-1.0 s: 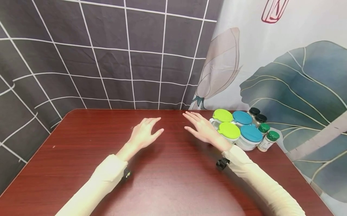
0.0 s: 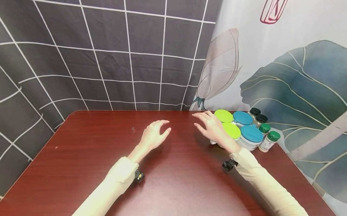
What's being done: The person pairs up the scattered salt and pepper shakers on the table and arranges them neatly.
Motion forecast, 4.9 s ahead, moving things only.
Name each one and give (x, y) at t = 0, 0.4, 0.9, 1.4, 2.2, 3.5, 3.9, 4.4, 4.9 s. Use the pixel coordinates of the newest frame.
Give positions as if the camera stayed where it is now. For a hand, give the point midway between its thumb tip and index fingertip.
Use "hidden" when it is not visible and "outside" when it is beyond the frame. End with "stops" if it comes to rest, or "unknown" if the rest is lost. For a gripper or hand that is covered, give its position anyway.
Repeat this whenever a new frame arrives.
left hand: (172, 126) (176, 126) (182, 125) (187, 125) (195, 123) (211, 125) (216, 126) (220, 128) (221, 131)
right hand: (196, 119) (200, 119) (208, 118) (217, 117) (231, 115) (255, 118) (261, 119) (269, 122) (273, 125)

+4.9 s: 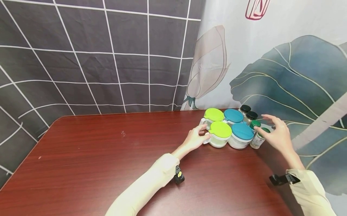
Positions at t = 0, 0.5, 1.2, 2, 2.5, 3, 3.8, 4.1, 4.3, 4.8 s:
white seasoning pot with lime-green lid: (219, 134) (219, 134) (219, 134) (219, 134) (219, 134) (219, 135) (217, 135) (216, 135) (215, 135) (211, 137)
left hand: (212, 130) (213, 131) (214, 131) (213, 133) (212, 134) (211, 134) (208, 134) (207, 133) (207, 133) (203, 135)
right hand: (262, 122) (265, 124) (265, 128) (266, 133) stops

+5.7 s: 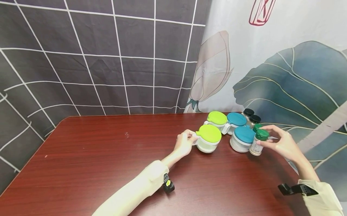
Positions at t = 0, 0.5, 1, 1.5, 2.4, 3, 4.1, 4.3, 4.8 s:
white seasoning pot with lime-green lid: (208, 139) (205, 139) (202, 139) (198, 138) (188, 138) (180, 137) (167, 136) (164, 135) (160, 134)
small shaker with dark green cap: (259, 142) (254, 143) (249, 143) (240, 141) (224, 137) (214, 137) (202, 133) (199, 133) (193, 132)
left hand: (200, 136) (196, 136) (193, 137) (189, 137) (179, 137) (171, 137) (157, 137) (155, 137) (150, 136)
right hand: (263, 136) (258, 136) (253, 137) (244, 135) (227, 132) (217, 132) (204, 128) (202, 128) (195, 128)

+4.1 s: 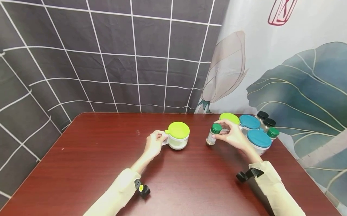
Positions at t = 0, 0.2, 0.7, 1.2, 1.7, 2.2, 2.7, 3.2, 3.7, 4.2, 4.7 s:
white seasoning pot with lime-green lid: (178, 136) (175, 135) (171, 134) (167, 133) (161, 131) (157, 131) (154, 130) (151, 128) (148, 126) (147, 124) (144, 124)
small shaker with dark green cap: (214, 134) (211, 134) (204, 133) (196, 132) (190, 130) (184, 130) (179, 129) (174, 126) (168, 126) (165, 125) (162, 124)
left hand: (169, 136) (166, 136) (161, 135) (158, 135) (153, 134) (148, 133) (145, 133) (142, 132) (140, 130) (138, 128) (137, 128)
right hand: (216, 130) (213, 129) (207, 128) (198, 127) (192, 127) (185, 127) (180, 125) (175, 122) (169, 121) (166, 121) (163, 119)

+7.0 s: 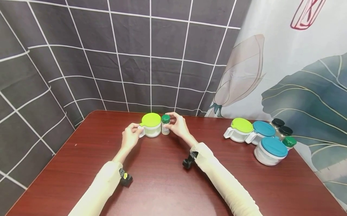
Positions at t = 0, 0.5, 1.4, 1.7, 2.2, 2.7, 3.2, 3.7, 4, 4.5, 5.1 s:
left hand: (142, 127) (143, 127) (142, 126) (142, 126) (141, 126) (140, 123) (141, 122) (143, 121) (145, 121) (153, 123) (162, 125)
right hand: (167, 120) (166, 120) (165, 119) (165, 120) (165, 120) (166, 119) (168, 120) (171, 120) (173, 121) (177, 121) (182, 120)

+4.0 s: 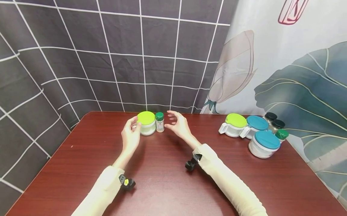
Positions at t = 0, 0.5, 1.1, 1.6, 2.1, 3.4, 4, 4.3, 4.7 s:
left hand: (140, 120) (148, 122) (157, 123) (163, 124) (169, 125) (191, 128) (201, 130) (207, 130) (213, 132)
right hand: (168, 119) (172, 118) (177, 118) (182, 118) (187, 118) (210, 117) (222, 116) (230, 116) (238, 116)

